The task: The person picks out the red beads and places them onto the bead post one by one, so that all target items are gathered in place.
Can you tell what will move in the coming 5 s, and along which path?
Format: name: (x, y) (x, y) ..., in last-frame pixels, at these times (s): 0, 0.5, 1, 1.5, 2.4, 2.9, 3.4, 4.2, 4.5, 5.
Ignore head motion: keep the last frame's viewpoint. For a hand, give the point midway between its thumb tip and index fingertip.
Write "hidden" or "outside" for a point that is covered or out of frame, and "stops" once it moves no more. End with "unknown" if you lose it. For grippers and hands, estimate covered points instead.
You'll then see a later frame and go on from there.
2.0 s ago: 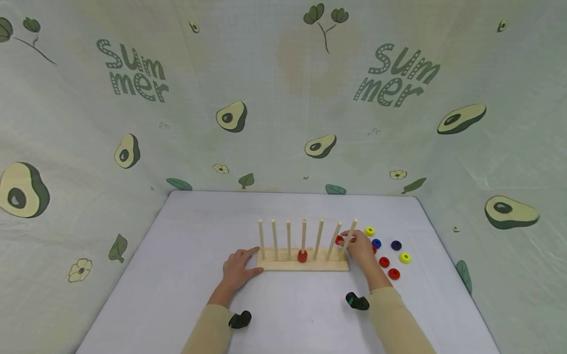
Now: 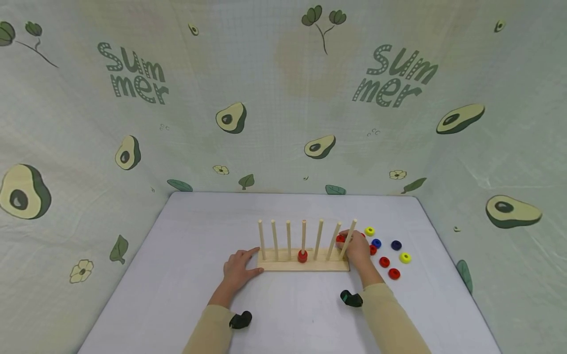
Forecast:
red ring bead: (341, 239) (348, 235) (357, 235) (364, 226) (355, 217) (340, 218) (324, 218) (308, 219) (305, 221) (303, 223)
right hand: (343, 241) (348, 239) (356, 237) (364, 228) (354, 218) (339, 218) (321, 219) (305, 220) (302, 222) (301, 223)

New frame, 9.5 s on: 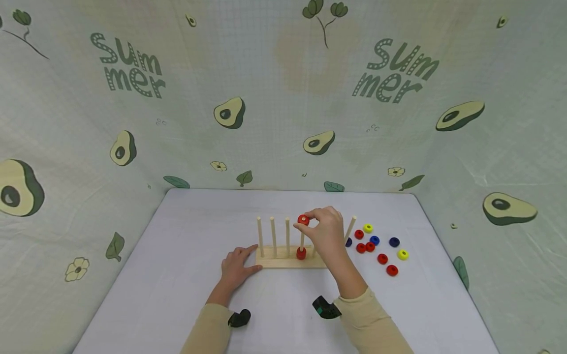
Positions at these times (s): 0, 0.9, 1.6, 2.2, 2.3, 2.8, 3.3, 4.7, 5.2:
red ring bead: (303, 220) (303, 219) (302, 248) stops
right hand: (301, 223) (303, 221) (306, 222) (317, 221) (324, 219) (353, 219) (365, 224) (367, 245) (365, 247)

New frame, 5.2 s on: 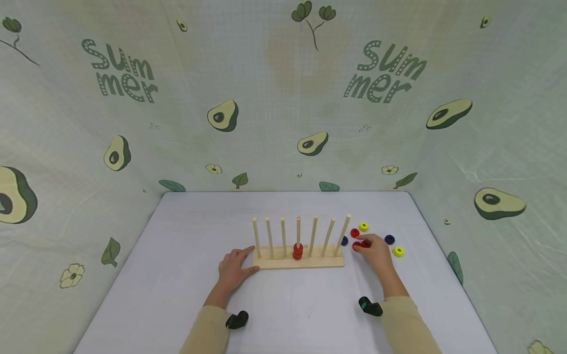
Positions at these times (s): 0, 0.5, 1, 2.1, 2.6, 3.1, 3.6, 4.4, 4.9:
red ring bead: (357, 246) (357, 245) (357, 245) (362, 240) (366, 238) (364, 237) (366, 231) (342, 229) (326, 225)
right hand: (360, 246) (359, 247) (358, 248) (364, 242) (365, 238) (364, 238) (364, 231) (341, 231) (323, 228)

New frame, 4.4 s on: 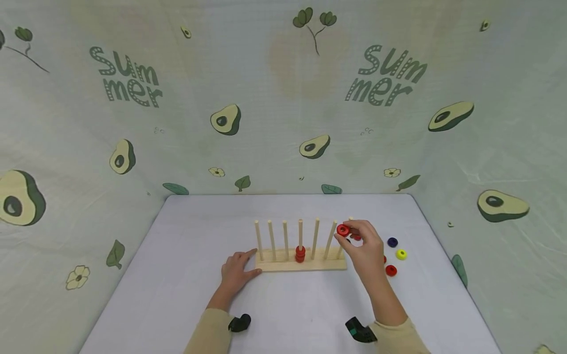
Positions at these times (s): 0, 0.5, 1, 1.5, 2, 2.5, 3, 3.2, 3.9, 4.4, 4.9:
red ring bead: (343, 230) (327, 227) (315, 224) (307, 224) (302, 222) (300, 222) stops
right hand: (342, 233) (325, 230) (313, 227) (305, 227) (300, 226) (298, 224) stops

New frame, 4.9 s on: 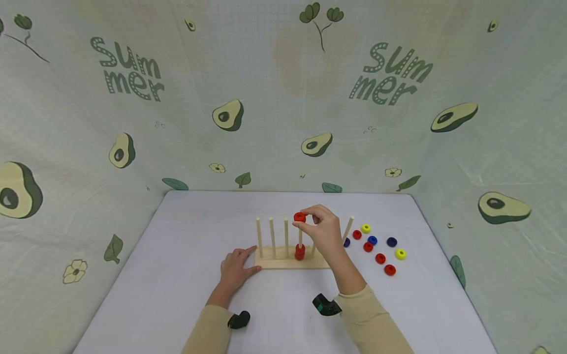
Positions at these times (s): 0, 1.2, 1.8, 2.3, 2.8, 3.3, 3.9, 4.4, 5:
red ring bead: (299, 217) (301, 219) (303, 220) (302, 232) (302, 245) stops
right hand: (298, 220) (299, 223) (300, 223) (301, 225) (303, 222) (317, 226) (347, 231) (363, 238) (375, 250)

